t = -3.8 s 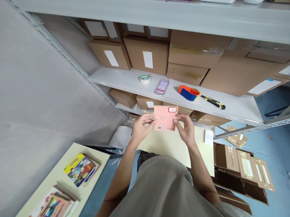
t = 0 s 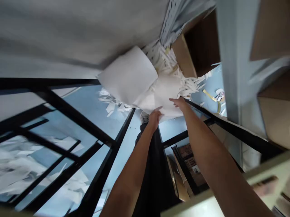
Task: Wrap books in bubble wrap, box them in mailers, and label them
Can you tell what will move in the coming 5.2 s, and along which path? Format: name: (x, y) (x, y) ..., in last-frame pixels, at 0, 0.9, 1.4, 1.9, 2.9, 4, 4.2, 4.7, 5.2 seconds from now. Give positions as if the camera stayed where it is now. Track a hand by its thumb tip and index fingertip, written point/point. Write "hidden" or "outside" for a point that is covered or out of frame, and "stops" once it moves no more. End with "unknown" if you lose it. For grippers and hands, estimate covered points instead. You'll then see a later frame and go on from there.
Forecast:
small pink book: (265, 187) (265, 187) (265, 187) (265, 187) (265, 187) (245, 174) (252, 183) outside outside
white bubble wrap sheet: (164, 96) hidden hidden outside (212, 196) (215, 207) (211, 203) (220, 209) (220, 209)

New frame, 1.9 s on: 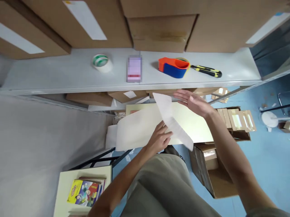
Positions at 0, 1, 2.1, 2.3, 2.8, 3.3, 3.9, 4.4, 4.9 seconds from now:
small pink book: (135, 112) (135, 112) (137, 116) (138, 116) (171, 118) (188, 124) stops
white bubble wrap sheet: (154, 124) (164, 129) (169, 130) (167, 131) (161, 129) (161, 129) (160, 129) (154, 129) (152, 130)
left hand: (171, 136)/(176, 133) (157, 133)/(149, 125) (134, 119)/(132, 117) (135, 117)/(134, 117) (167, 118)/(166, 121) (183, 125)/(182, 127) stops
right hand: (185, 95)/(175, 93) (196, 121)/(198, 125) (141, 126)/(142, 132) (140, 125)/(142, 131) (178, 115)/(171, 122) (194, 125)/(192, 126) (196, 125)/(195, 127) (185, 127)/(184, 129) (188, 120)/(190, 123)

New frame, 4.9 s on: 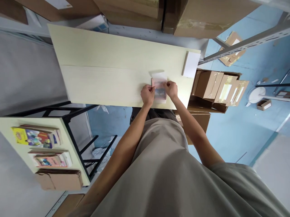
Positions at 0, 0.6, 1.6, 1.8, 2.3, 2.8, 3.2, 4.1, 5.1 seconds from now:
small pink book: (159, 89) (159, 86) (152, 89) (147, 88) stops
white bubble wrap sheet: (111, 86) (107, 86) (103, 86) (105, 85) (107, 87) (109, 87) (109, 87) (109, 87) (104, 88)
yellow and black utility knife: outside outside outside outside outside outside outside (173, 45) (143, 81)
left hand: (153, 87)/(152, 88) (166, 96)/(162, 92) (144, 98)/(152, 98) (144, 96)/(150, 100) (135, 91)/(137, 90) (139, 87)/(140, 80) unknown
right hand: (163, 82)/(165, 86) (165, 86)/(160, 79) (146, 75)/(151, 73) (144, 75)/(149, 73) (154, 76)/(155, 72) (152, 87)/(152, 76) unknown

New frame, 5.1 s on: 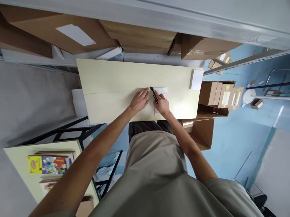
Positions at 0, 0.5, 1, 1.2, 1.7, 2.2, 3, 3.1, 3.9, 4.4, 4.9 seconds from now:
small pink book: (162, 101) (162, 101) (162, 101) (162, 101) (162, 101) (162, 101) (161, 103) (160, 102) (166, 101) (187, 83) (232, 72)
white bubble wrap sheet: (122, 105) (122, 106) (121, 107) (121, 106) (120, 105) (116, 108) stops
yellow and black utility knife: (155, 96) (156, 98) (157, 108) (157, 116) (165, 121) (230, 24) outside stops
left hand: (147, 100)/(151, 91) (147, 101)/(151, 91) (148, 101)/(151, 90) (149, 101)/(152, 90) (150, 101)/(152, 90) (210, 51)/(223, 15) (156, 102)/(157, 98) (157, 106)/(157, 103) unknown
right hand: (156, 100)/(155, 90) (156, 103)/(155, 94) (158, 115)/(155, 105) (159, 122)/(156, 113) (170, 127)/(164, 118) (237, 43)/(247, 15) (173, 96)/(171, 90) (168, 103)/(167, 98) (166, 101)/(168, 101) (194, 90)/(186, 84) (266, 80)/(228, 60)

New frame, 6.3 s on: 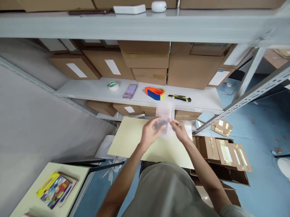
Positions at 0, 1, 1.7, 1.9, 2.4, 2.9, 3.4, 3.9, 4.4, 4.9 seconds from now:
small pink book: (164, 121) (129, 132) stops
left hand: (163, 124)/(160, 118) (125, 132)/(125, 130) (123, 132)/(124, 132) (122, 129)/(124, 128) (115, 117)/(120, 115) (85, 140)/(87, 140) outside/(20, 213) outside outside outside

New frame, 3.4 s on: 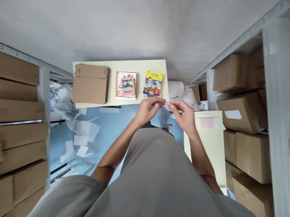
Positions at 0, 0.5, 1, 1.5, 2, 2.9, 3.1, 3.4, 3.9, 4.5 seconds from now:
brown cardboard mailer: (91, 84) (91, 84) (91, 86) (81, 78) (122, 103) (222, 162) (223, 167) (218, 167) (220, 166) (225, 169)
left hand: (157, 104)/(165, 102) (106, 94)/(97, 88) (102, 95)/(98, 90) (92, 90)/(94, 88) unknown
right hand: (170, 105)/(169, 104) (107, 87)/(112, 90) (104, 85)/(105, 87) (108, 88)/(110, 90) (125, 90)/(127, 91) (236, 192)/(226, 182) (232, 193)/(220, 188) (222, 187)/(216, 182) (221, 185)/(218, 181) (231, 195)/(222, 179)

